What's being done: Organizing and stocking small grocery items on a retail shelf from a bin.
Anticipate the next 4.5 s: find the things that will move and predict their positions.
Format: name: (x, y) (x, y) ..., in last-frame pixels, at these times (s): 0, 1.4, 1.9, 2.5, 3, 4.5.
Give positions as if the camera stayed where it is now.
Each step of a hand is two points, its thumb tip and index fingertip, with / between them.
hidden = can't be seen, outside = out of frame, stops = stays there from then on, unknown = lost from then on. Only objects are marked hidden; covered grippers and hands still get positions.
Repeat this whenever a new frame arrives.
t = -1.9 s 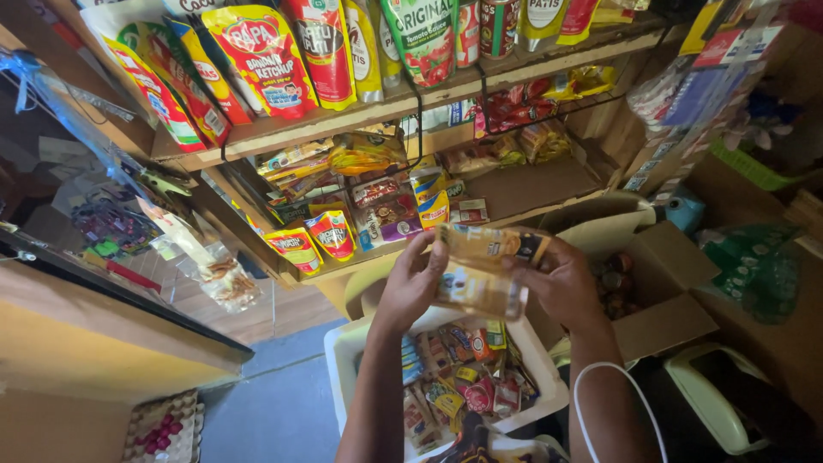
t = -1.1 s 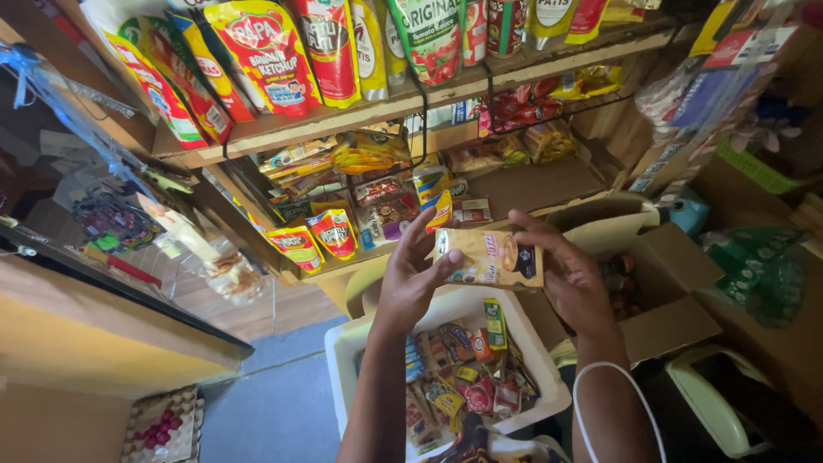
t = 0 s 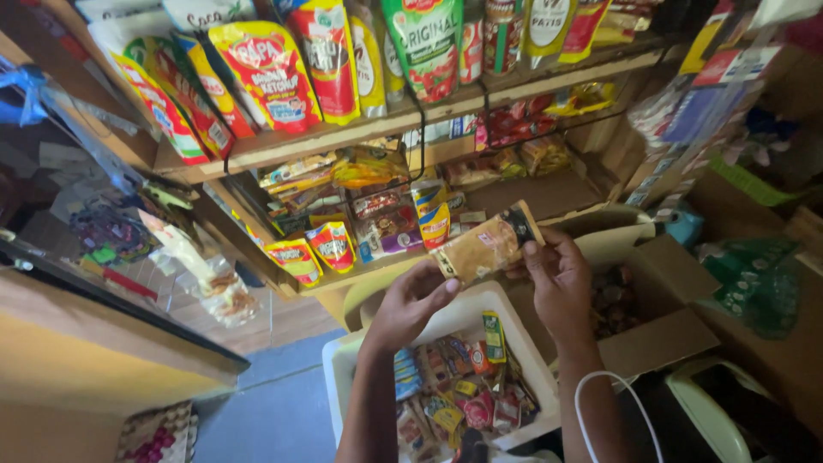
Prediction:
tan coffee twin-pack sachet: (486, 244) (588, 213) (789, 53) outside outside outside
left hand: (455, 288)/(459, 269) (552, 237)/(533, 223) (709, 60)/(685, 28) outside outside outside
right hand: (527, 246)/(523, 234) (612, 200)/(603, 194) (734, 119)/(774, 63) outside outside outside

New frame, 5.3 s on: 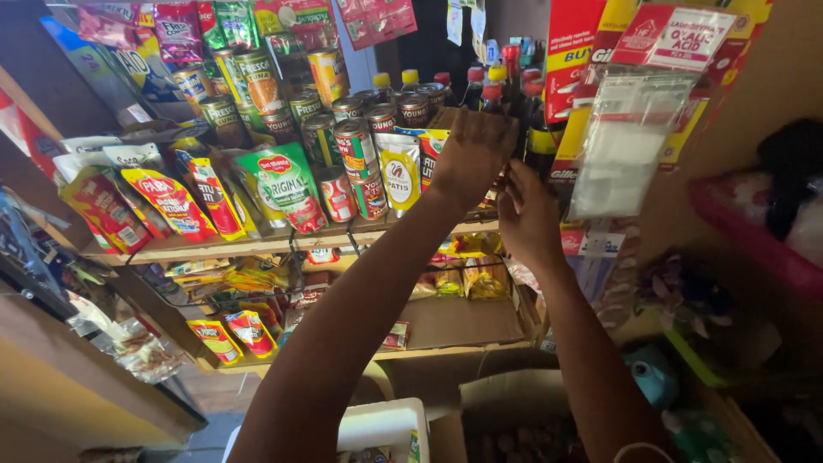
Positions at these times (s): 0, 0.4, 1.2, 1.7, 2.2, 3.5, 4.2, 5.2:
tan coffee twin-pack sachet: (447, 120) (488, 117) stops
yellow oyster sauce sachet: hidden hidden outside outside outside outside outside (251, 423)
left hand: (496, 165)/(514, 118) (495, 283)/(504, 245) outside outside outside outside outside outside/(167, 422)
right hand: (503, 194)/(510, 162) (494, 276)/(498, 253) outside outside outside outside outside (294, 442)/(291, 404)

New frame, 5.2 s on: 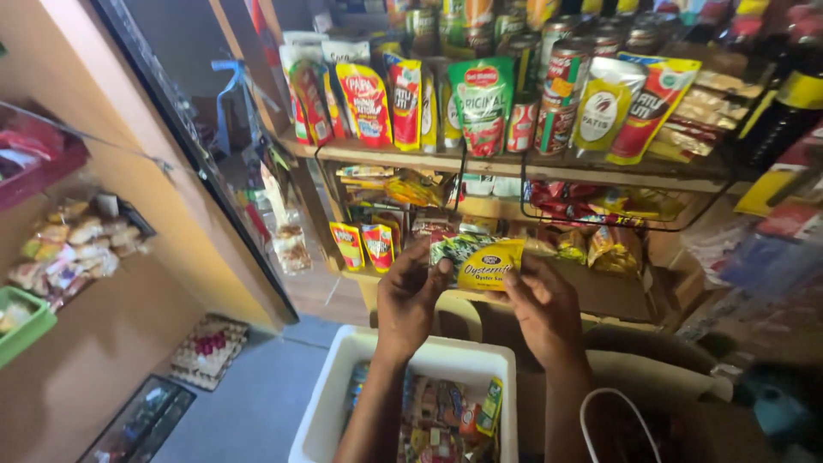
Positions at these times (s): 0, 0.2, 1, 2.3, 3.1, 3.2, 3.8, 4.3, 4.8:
yellow oyster sauce sachet: (478, 261) (483, 254) (506, 290) (538, 299) (607, 104) (619, 33) (593, 9) hidden hidden
left hand: (445, 266)/(438, 239) (452, 260)/(446, 235) (483, 303)/(479, 284) (531, 303)/(526, 290) (574, 129)/(586, 112) (579, 70)/(600, 45) (575, 39)/outside (501, 302)/(504, 286) outside
right hand: (514, 278)/(509, 255) (511, 289)/(506, 273) (540, 316)/(538, 295) (566, 319)/(570, 304) (666, 134)/(657, 106) (677, 66)/(666, 36) (647, 49)/outside (525, 273)/(520, 262) outside

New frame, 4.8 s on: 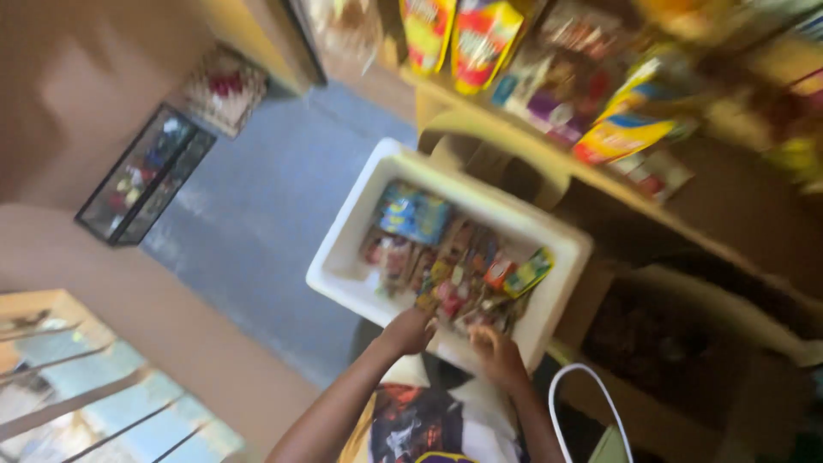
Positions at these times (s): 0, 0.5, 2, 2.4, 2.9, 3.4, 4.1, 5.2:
yellow oyster sauce sachet: hidden (439, 261) (478, 287) (568, 285) (615, 320) (617, 349) (703, 348) hidden
pink-red seasoning packet: hidden (457, 267) hidden (440, 290) stops
left hand: (435, 324)/(436, 312) (443, 288)/(444, 292) (460, 297)/(464, 281) (563, 301)/(556, 262) (607, 378)/(645, 309) (626, 383)/(648, 317) (697, 460)/(716, 415) unknown
right hand: (472, 339)/(471, 330) (439, 292)/(436, 286) (489, 285)/(487, 268) (606, 318)/(591, 289) (674, 354)/(674, 320) (688, 389)/(682, 350) (779, 435)/(774, 386) unknown

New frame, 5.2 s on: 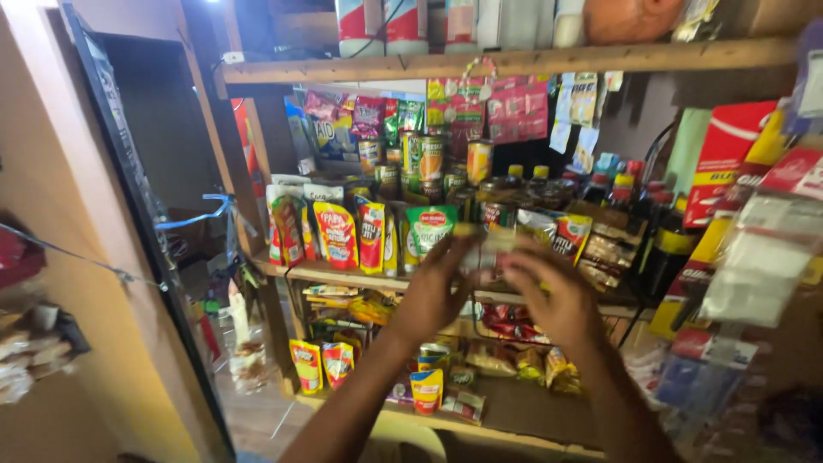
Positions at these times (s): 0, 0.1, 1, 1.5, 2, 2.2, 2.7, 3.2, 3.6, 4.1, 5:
yellow oyster sauce sachet: (495, 244) (509, 198) (502, 197) hidden hidden hidden hidden hidden hidden hidden hidden
yellow oyster sauce sachet: hidden hidden hidden hidden hidden outside outside outside outside outside (390, 444)
left hand: (487, 274)/(482, 231) (498, 226)/(494, 190) (490, 218)/(491, 186) outside outside outside outside outside outside outside (361, 437)/(370, 430)
right hand: (508, 277)/(508, 260) (517, 231)/(519, 213) (518, 215)/(520, 189) outside outside outside outside outside outside outside (419, 438)/(415, 437)

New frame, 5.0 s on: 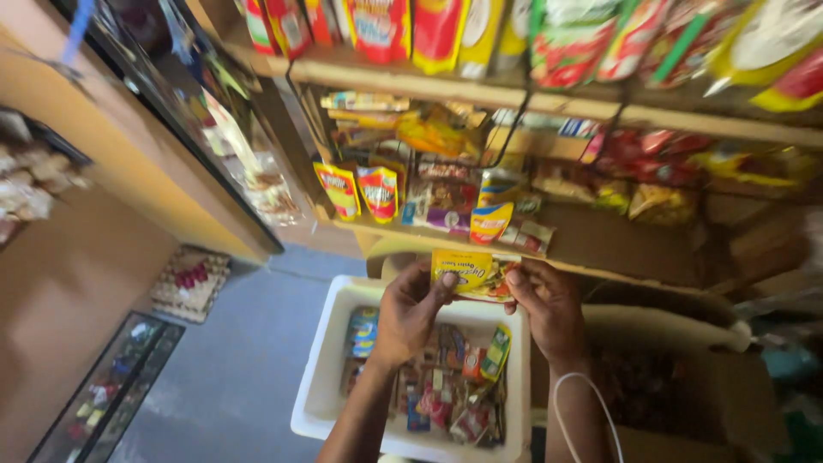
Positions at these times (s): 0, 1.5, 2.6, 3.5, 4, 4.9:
yellow oyster sauce sachet: (473, 275) (709, 224) outside outside hidden hidden
pink-red seasoning packet: (436, 397) (436, 397) (436, 397) (436, 397) (436, 397) (421, 424)
left hand: (449, 277)/(455, 266) (706, 325)/(692, 192) outside outside (471, 344)/(483, 331) (405, 443)/(406, 438)
right hand: (513, 276)/(503, 271) (810, 348)/outside outside outside (552, 365)/(548, 351) (428, 439)/(428, 433)

